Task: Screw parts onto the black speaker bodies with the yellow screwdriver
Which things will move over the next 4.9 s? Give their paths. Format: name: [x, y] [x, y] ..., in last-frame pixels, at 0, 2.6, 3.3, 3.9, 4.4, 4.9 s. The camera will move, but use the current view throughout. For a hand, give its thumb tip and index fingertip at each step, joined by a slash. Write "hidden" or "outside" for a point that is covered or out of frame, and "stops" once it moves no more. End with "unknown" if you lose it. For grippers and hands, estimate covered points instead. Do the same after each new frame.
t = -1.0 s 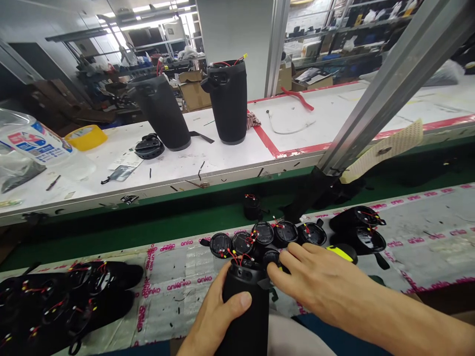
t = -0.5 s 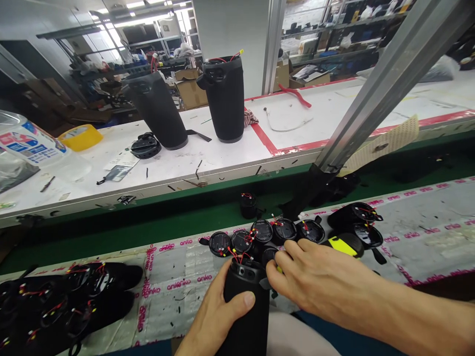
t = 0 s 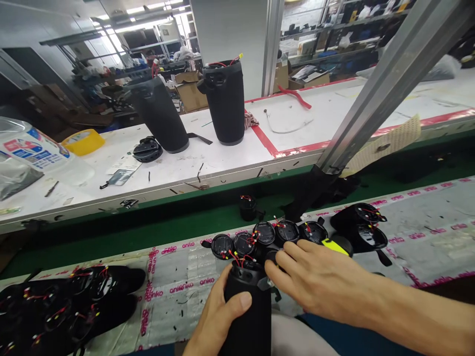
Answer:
yellow and black screwdriver: [336, 247] [271, 272] [290, 280] [280, 284] [283, 290] [284, 296]
black speaker body: [249, 311] hidden [221, 275] stops
black speaker body: [248, 208] [233, 268] [259, 280] [262, 304] [262, 309] [265, 310]
left hand: [250, 292]/[247, 258] [223, 247]/[225, 240] [241, 274]/[245, 253] [243, 272]/[243, 257] [246, 272]/[243, 258] [248, 276]/[244, 262]
right hand: [284, 273]/[280, 276] [258, 285]/[253, 260] [274, 293]/[274, 265] [291, 285]/[282, 288] [307, 291]/[286, 291] [311, 300]/[289, 292]

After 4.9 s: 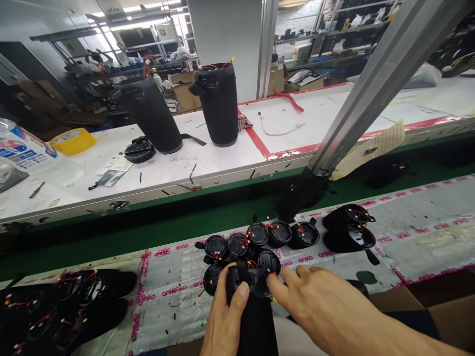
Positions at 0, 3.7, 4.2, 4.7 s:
yellow and black screwdriver: [274, 298] [271, 282] hidden hidden
black speaker body: [254, 312] hidden [245, 304] [245, 305]
right hand: [301, 301]/[279, 294] [274, 288]/[264, 288] [286, 289]/[276, 296] [283, 289]/[278, 298]

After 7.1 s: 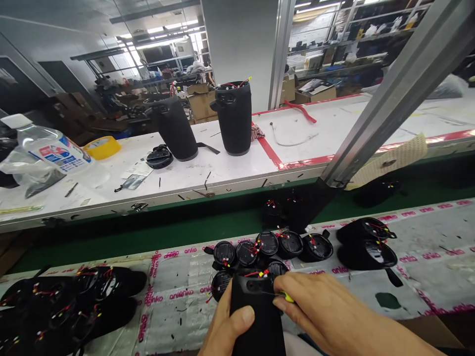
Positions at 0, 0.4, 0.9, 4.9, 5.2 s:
yellow and black screwdriver: [288, 298] [286, 302] hidden hidden [282, 307]
black speaker body: [256, 316] [256, 316] [257, 320] [204, 275] [204, 275]
black speaker body: [272, 214] [272, 214] [272, 214] [256, 299] [256, 302]
left hand: [246, 307]/[255, 272] [252, 305]/[245, 267] [257, 305]/[247, 271] [237, 280]/[239, 262] [241, 288]/[238, 275]
right hand: [280, 297]/[280, 304] [279, 301]/[280, 306] [285, 302]/[283, 316] unknown

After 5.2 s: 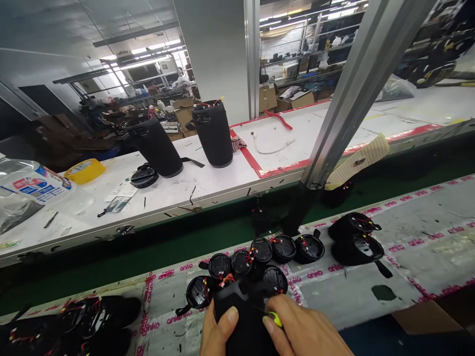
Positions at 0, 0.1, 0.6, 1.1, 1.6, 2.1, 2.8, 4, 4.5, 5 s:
yellow and black screwdriver: [275, 318] [270, 314] [273, 326] [274, 325] [289, 319] [300, 330] [284, 329] [283, 306] [287, 306] [279, 301]
black speaker body: [245, 318] [243, 319] [243, 326] [242, 326] [258, 316] [245, 330] [245, 333] [251, 332] [252, 329] [244, 331]
left hand: [233, 304]/[231, 290] [237, 309]/[233, 288] [244, 313]/[227, 285] [244, 312]/[224, 281] [235, 319]/[234, 274] [239, 323]/[239, 282] [250, 340]/[242, 284] [242, 318]/[241, 284] [228, 307]/[245, 280] [239, 317]/[246, 286]
right hand: [273, 316]/[268, 318] [270, 311]/[266, 319] [274, 315]/[267, 326] [270, 319]/[267, 327] [283, 341]/[263, 292] [290, 330]/[284, 327] [270, 327]/[276, 326] [274, 308]/[265, 289] [266, 299]/[268, 299] [277, 303]/[268, 297]

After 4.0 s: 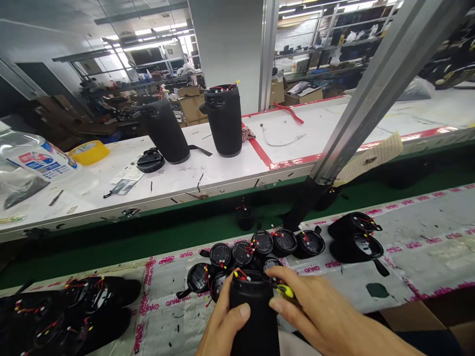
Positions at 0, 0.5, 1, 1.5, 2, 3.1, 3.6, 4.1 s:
yellow and black screwdriver: [286, 292] [290, 292] [283, 287] hidden hidden [356, 301] [339, 297] hidden
black speaker body: [253, 314] [255, 312] [247, 313] [247, 316] [247, 317] [245, 317] [241, 314] hidden
left hand: [246, 301]/[243, 271] [232, 290]/[248, 267] [244, 299]/[249, 273] [253, 307]/[247, 270] [251, 312]/[240, 272] [252, 318]/[233, 285] [241, 311]/[228, 285] unknown
right hand: [277, 293]/[267, 276] [270, 284]/[270, 285] [282, 288]/[272, 283] [276, 302]/[274, 306] [292, 311]/[270, 303] [297, 317]/[274, 313] [276, 308]/[267, 309] [267, 289]/[267, 301]

